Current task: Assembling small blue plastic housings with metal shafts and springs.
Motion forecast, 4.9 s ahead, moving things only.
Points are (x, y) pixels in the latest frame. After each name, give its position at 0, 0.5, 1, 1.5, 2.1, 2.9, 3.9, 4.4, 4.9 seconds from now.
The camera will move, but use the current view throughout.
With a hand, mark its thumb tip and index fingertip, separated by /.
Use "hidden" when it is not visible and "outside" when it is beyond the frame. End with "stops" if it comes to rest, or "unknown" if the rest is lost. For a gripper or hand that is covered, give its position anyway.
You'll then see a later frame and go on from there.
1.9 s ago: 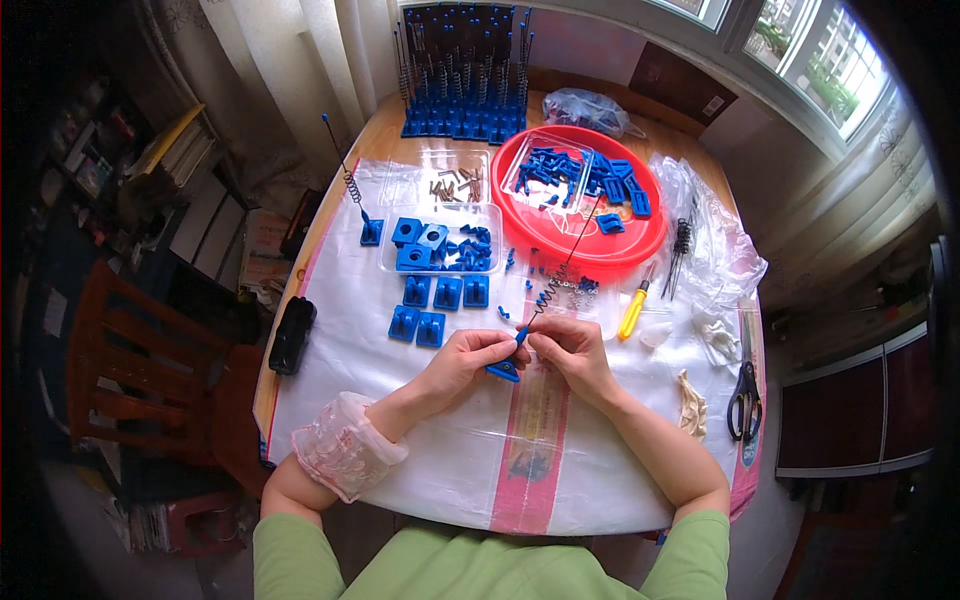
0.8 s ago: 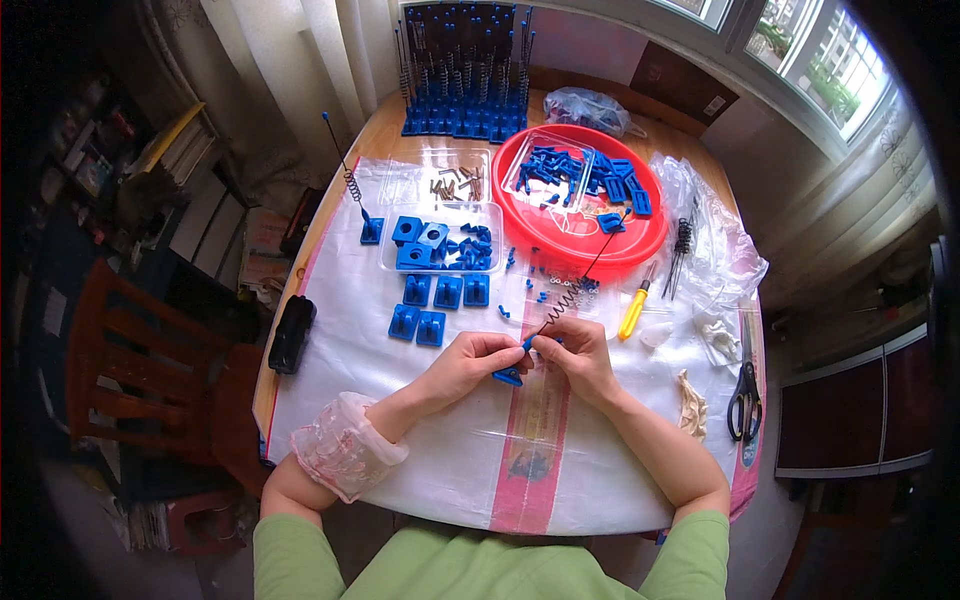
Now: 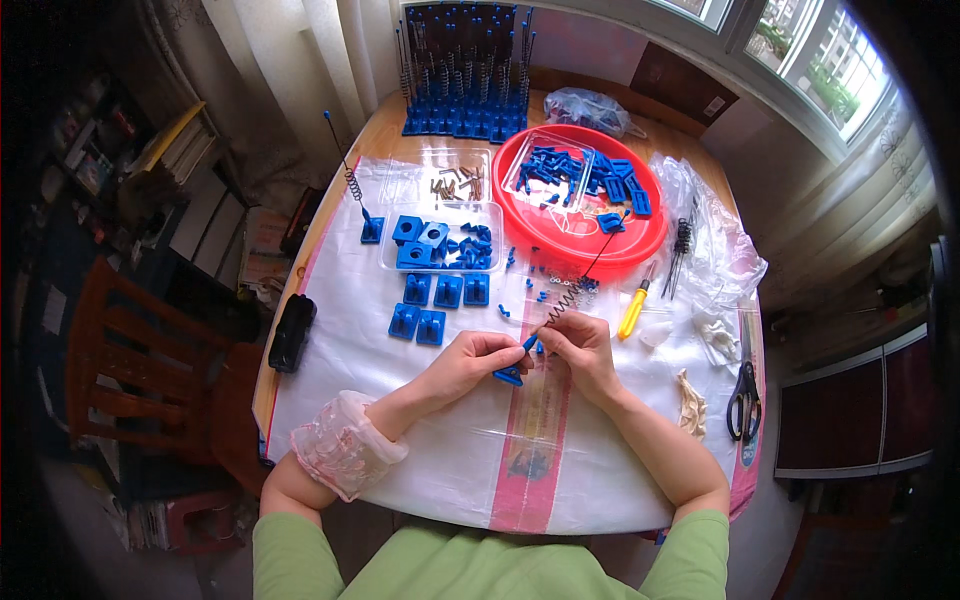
blue base with coiled spring antenna: (528, 345) (526, 343) (528, 343) (522, 342) (527, 351) (525, 344) (519, 338) (522, 339) (488, 314)
left hand: (518, 351)/(531, 361) (517, 347)/(532, 351) (518, 348)/(533, 353) (511, 346)/(525, 353) (514, 356)/(524, 362) (511, 350)/(524, 355) (510, 345)/(524, 347) (513, 348)/(528, 346) (487, 328)/(495, 316)
right hand: (538, 335)/(535, 336) (533, 341)/(530, 339) (537, 335)/(535, 332) (562, 312)/(568, 263) (680, 249)/(665, 237) (665, 249)/(646, 239) (526, 341)/(523, 339) (527, 343)/(522, 333) (544, 325)/(537, 310)

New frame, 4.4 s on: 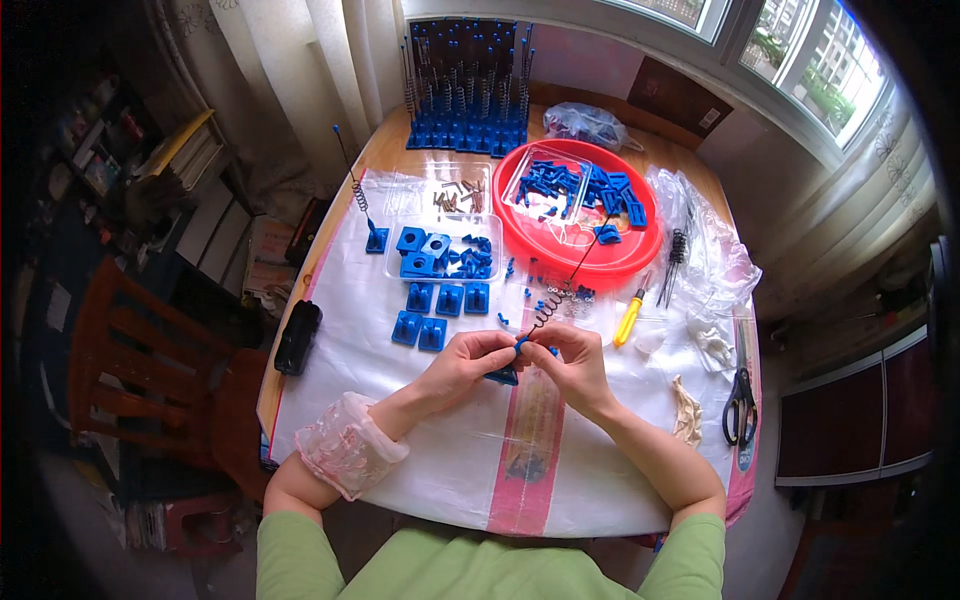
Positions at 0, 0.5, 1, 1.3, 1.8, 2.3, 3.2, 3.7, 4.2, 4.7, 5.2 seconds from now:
blue base with coiled spring antenna: (519, 345) (484, 315) (310, 232) (332, 225) (348, 227) stops
blue square plastic base: (432, 333) (432, 333) (432, 333) (432, 333) (432, 333) (432, 333) (432, 333) (434, 340) (514, 346) stops
left hand: (511, 353)/(526, 352) (485, 333)/(493, 322) (319, 237)/(316, 235) (335, 227)/(328, 228) (350, 231)/(344, 228) (355, 231)/(349, 222) (414, 324)/(404, 323) (433, 338)/(432, 324) (500, 340)/(505, 324) (496, 344)/(498, 324) (499, 347)/(511, 330)
right hand: (524, 349)/(519, 340) (541, 332)/(535, 318) (530, 341)/(521, 329) (529, 344)/(519, 332) (526, 347)/(516, 336) (527, 347)/(515, 336) (531, 340)/(550, 357) (529, 339)/(546, 339) (523, 349)/(521, 329) (521, 354)/(522, 333) (530, 343)/(524, 330)

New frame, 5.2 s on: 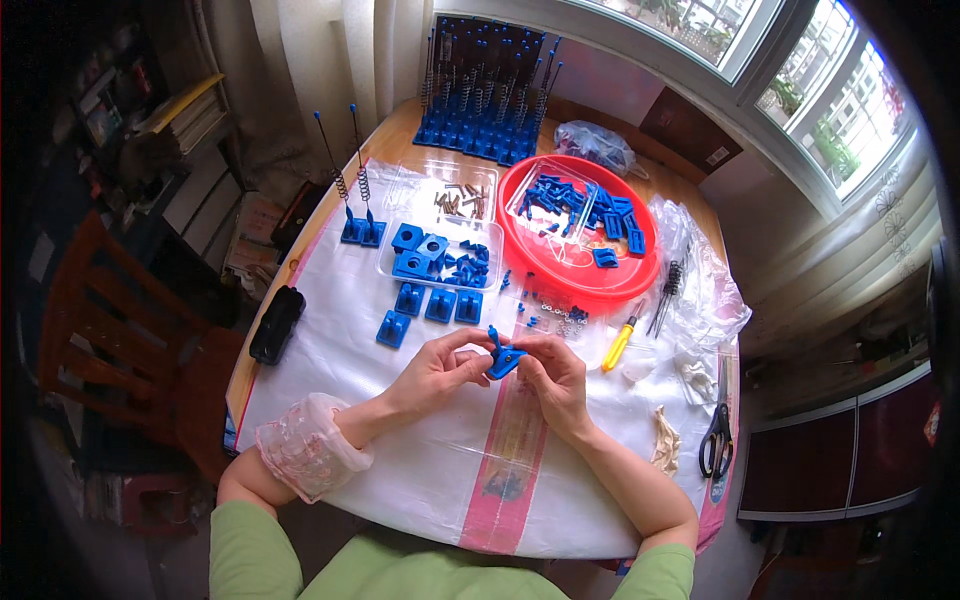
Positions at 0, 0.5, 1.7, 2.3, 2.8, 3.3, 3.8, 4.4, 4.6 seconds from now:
blue square plastic base: (504, 360) (504, 362) (498, 353) (486, 374) (483, 377) (483, 369) stops
left hand: (489, 360)/(503, 344) (492, 366)/(508, 350) (488, 366)/(499, 333) (481, 368)/(490, 359) (482, 386)/(493, 362) (478, 384)/(490, 358) (480, 383)/(489, 349) (479, 379)/(481, 334) (479, 380)/(480, 335)
right hand: (521, 360)/(517, 346) (520, 357)/(512, 345) (529, 356)/(533, 331) (502, 382)/(502, 348) (525, 363)/(529, 339) (546, 345)/(553, 326) (557, 345)/(554, 325) (514, 347)/(504, 327) (503, 339)/(498, 323)

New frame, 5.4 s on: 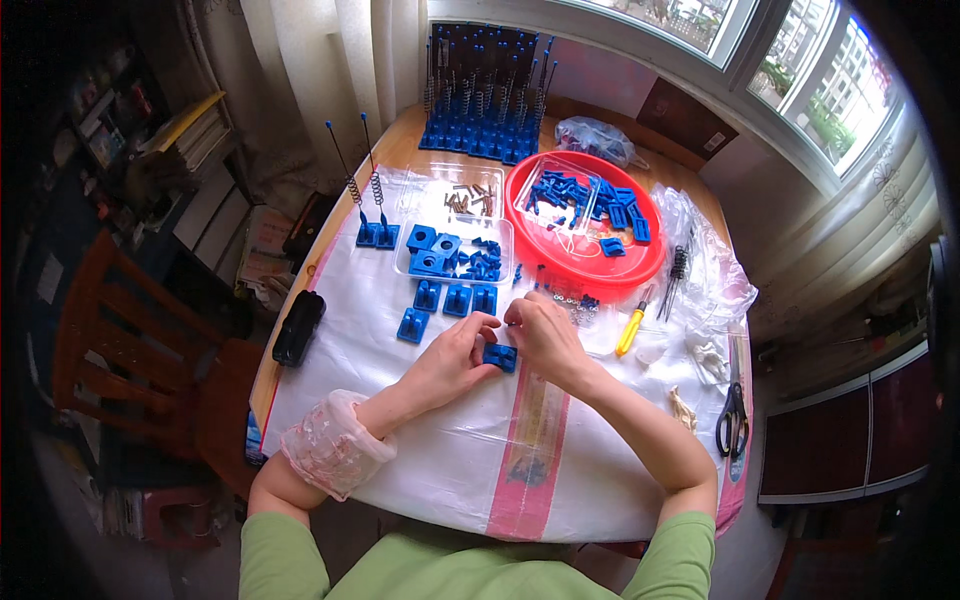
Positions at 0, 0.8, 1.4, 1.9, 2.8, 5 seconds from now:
left hand: (496, 370)/(498, 327) (498, 372)/(501, 342) (499, 372)/(500, 346) (497, 371)/(499, 348) (497, 373)/(499, 345) (531, 434)/(542, 413)
right hand: (517, 327)/(514, 321) (572, 350)/(574, 340) (563, 340)/(565, 327) (517, 321)/(513, 311) (558, 355)/(559, 345) (592, 446)/(598, 440)

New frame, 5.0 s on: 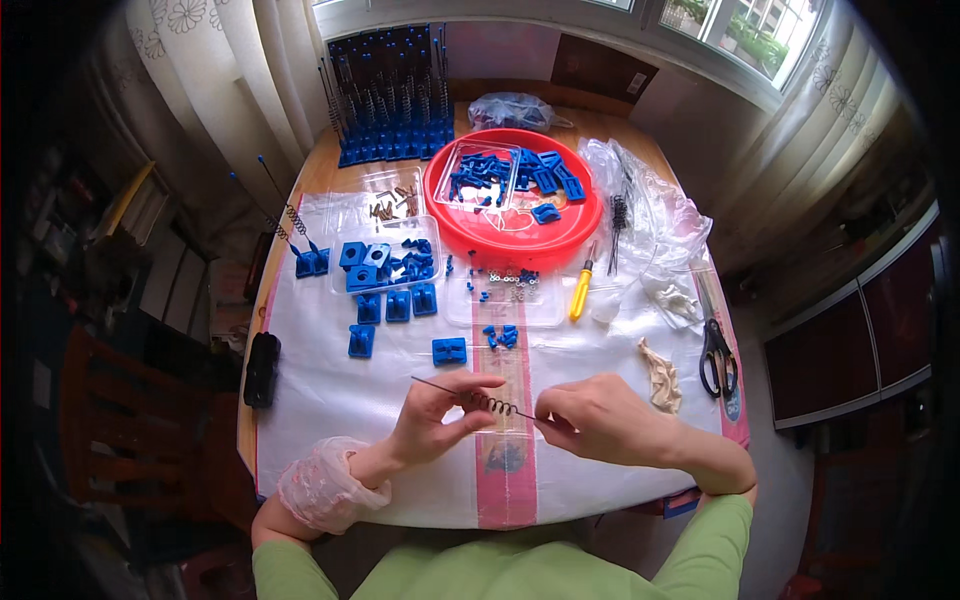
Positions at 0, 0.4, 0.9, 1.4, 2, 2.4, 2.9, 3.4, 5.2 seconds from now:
black coiled spring rod: (492, 403) (457, 362) (429, 341) (427, 339) (427, 341) (427, 341) (430, 343) hidden hidden
small white glue bottle: (605, 310) (605, 310) (605, 310) (658, 320) (647, 330) (645, 335) stops
left hand: (491, 423)/(495, 399) (452, 368)/(458, 351) (433, 345)/(437, 333) (414, 336)/(421, 332) (422, 339)/(428, 338) stops
right hand: (551, 422)/(557, 414) (618, 328)/(624, 323) (605, 313)/(617, 300) (662, 323)/(656, 314) (657, 319)/(651, 324) (650, 325)/(648, 330) stops

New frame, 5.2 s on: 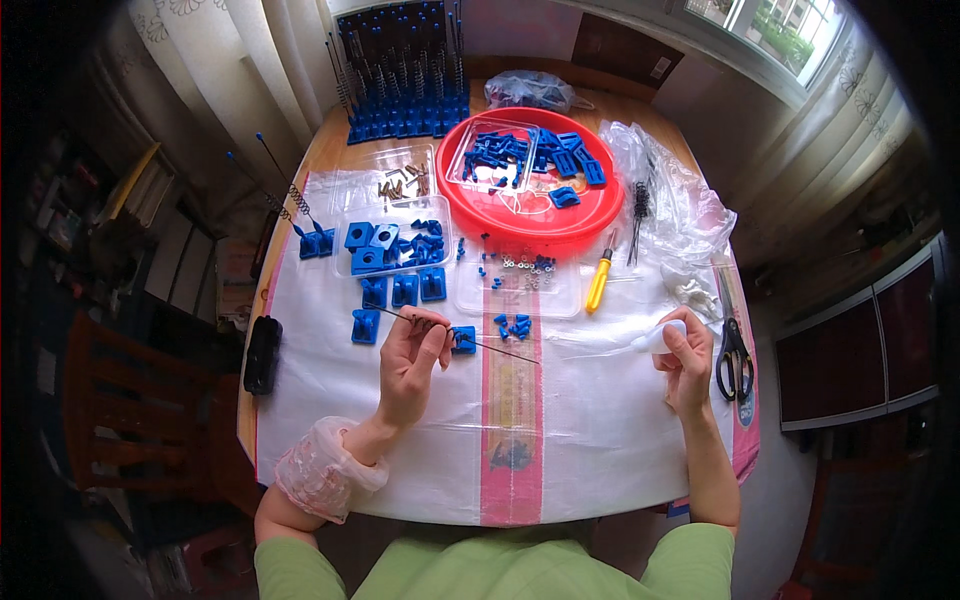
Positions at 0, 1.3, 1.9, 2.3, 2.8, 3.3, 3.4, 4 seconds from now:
black coiled spring rod: hidden hidden (437, 329) (436, 337) (487, 311) (512, 298) (511, 288) (550, 283)
small white glue bottle: (663, 337) (663, 336) (674, 324) (663, 322) (650, 319) (627, 281) stops
right hand: (669, 326)/(666, 333) (669, 325)/(665, 331) (686, 316)/(680, 317) (650, 327)/(662, 316) (641, 327)/(655, 313) (620, 291)/(637, 281) (621, 290)/(637, 279) (574, 336)/(572, 314)

